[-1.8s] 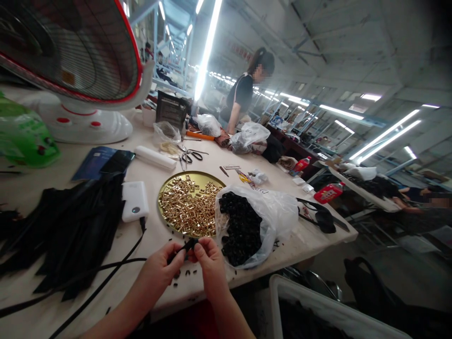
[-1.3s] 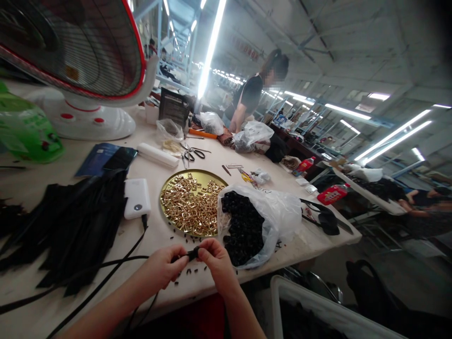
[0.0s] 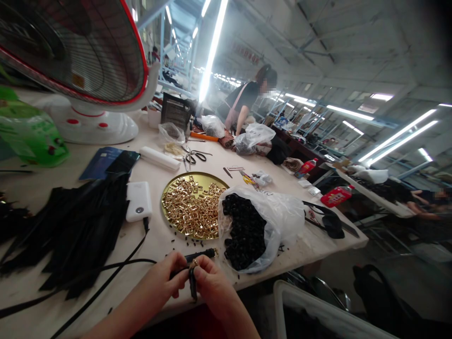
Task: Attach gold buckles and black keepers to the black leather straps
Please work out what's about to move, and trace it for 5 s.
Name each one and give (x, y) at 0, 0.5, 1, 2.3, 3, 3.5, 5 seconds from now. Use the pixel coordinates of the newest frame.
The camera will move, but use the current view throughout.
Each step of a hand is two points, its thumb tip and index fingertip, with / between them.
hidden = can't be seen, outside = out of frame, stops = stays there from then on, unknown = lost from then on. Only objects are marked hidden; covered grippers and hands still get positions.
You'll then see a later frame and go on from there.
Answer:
black leather strap: (191, 276) (186, 274) (188, 269) (189, 280) (190, 278) (202, 268) (187, 245)
left hand: (194, 269)/(188, 275) (188, 279)/(191, 281) (189, 278)/(191, 270) (192, 285)/(187, 304) (187, 284)/(185, 301) (196, 278)/(204, 288) (168, 246)/(175, 245)
right hand: (195, 269)/(194, 274) (197, 259)/(203, 267) (199, 260)/(202, 260) (195, 278)/(193, 280) (207, 274)/(201, 273) (210, 262)/(203, 263) unknown

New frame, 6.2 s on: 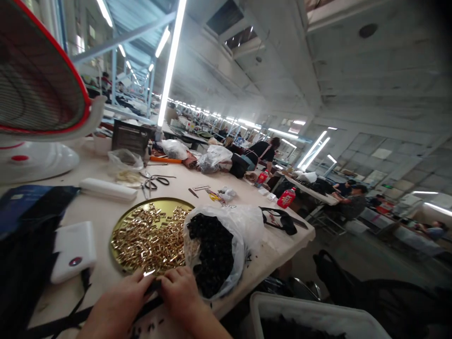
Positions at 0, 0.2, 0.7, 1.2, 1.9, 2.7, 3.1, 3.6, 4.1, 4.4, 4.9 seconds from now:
black leather strap: (81, 316) (79, 318) (172, 316) (175, 337) (147, 303) (144, 338) outside (138, 337) (143, 334) (153, 315) (156, 309)
small black keeper: hidden hidden hidden hidden hidden hidden (201, 269) (179, 290) (179, 285) (175, 283) (173, 282)
right hand: (158, 295)/(159, 283) (157, 300)/(161, 285) (197, 263)/(198, 272) (194, 265)/(196, 272) (186, 333)/(192, 333) (199, 275)/(196, 266) (202, 270)/(203, 267) (182, 283)/(179, 286) (180, 285)/(181, 287) (182, 279)/(181, 284) (182, 278)/(179, 276)

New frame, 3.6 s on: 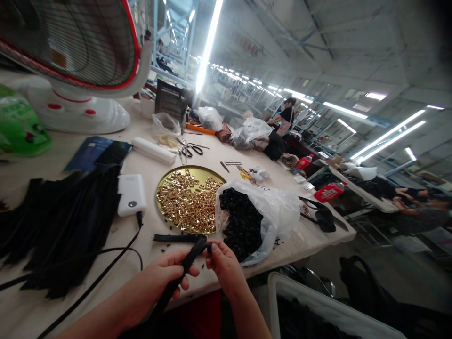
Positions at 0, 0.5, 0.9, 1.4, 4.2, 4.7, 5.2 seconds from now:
black leather strap: (178, 274) (181, 272) (188, 260) (190, 257) (196, 268) hidden hidden
left hand: (189, 272)/(203, 253) (194, 268)/(201, 260) (193, 266)/(197, 256) (193, 264)/(196, 261) unknown
right hand: (213, 244)/(209, 244) (211, 244)/(211, 245) (213, 240)/(211, 244) (214, 239)/(210, 236) (186, 272)/(192, 265) (207, 222)/(205, 222) (207, 213)/(205, 216)

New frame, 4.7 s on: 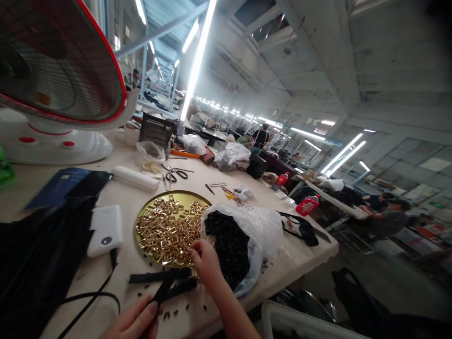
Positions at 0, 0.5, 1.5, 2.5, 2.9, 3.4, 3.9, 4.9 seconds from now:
black leather strap: hidden hidden (144, 308) (136, 312) (136, 319) (163, 301) (165, 302) (167, 302)
gold buckle: hidden (192, 239) (168, 293) (157, 302) (156, 308) (175, 288) (171, 301) (167, 299)
right hand: (192, 253)/(190, 253) (192, 242)/(190, 246) (172, 292)/(166, 292) (157, 312)/(165, 305) (156, 319)/(162, 308) (178, 288)/(177, 283) (175, 293)/(175, 307) (174, 304)/(172, 308)

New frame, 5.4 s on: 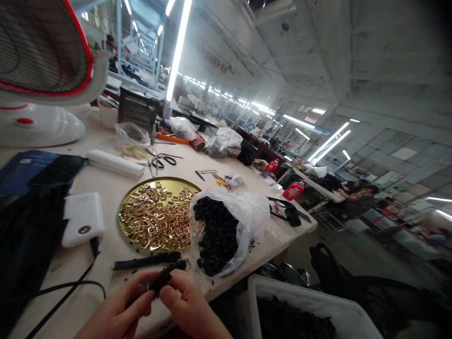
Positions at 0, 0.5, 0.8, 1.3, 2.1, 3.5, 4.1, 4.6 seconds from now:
black leather strap: (157, 282) (148, 282) (141, 281) (140, 287) (139, 299) (142, 268) (148, 282) (153, 284)
small black keeper: hidden (204, 231) (171, 266) (161, 272) hidden hidden hidden hidden
right hand: (170, 279)/(162, 286) (205, 234)/(205, 236) (177, 258)/(172, 267) (163, 270)/(164, 272) (159, 279)/(160, 286) (159, 271)/(168, 266) (158, 291)/(156, 290) (161, 295)/(161, 288)

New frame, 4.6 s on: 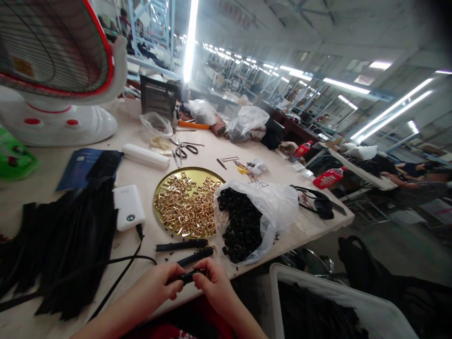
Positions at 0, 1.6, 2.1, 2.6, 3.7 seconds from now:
black leather strap: (189, 276) (178, 252) (174, 254) (177, 251) (177, 251)
black leather strap: hidden hidden hidden (86, 213) (165, 270)
left hand: (180, 284)/(186, 285) (70, 313)/(72, 322) (86, 237)/(89, 242) (89, 220)/(86, 217) (147, 273)/(153, 272)
right hand: (195, 278)/(194, 271) (205, 251)/(207, 242) (205, 256)/(206, 247) (216, 250)/(214, 246) (201, 257)/(197, 244)

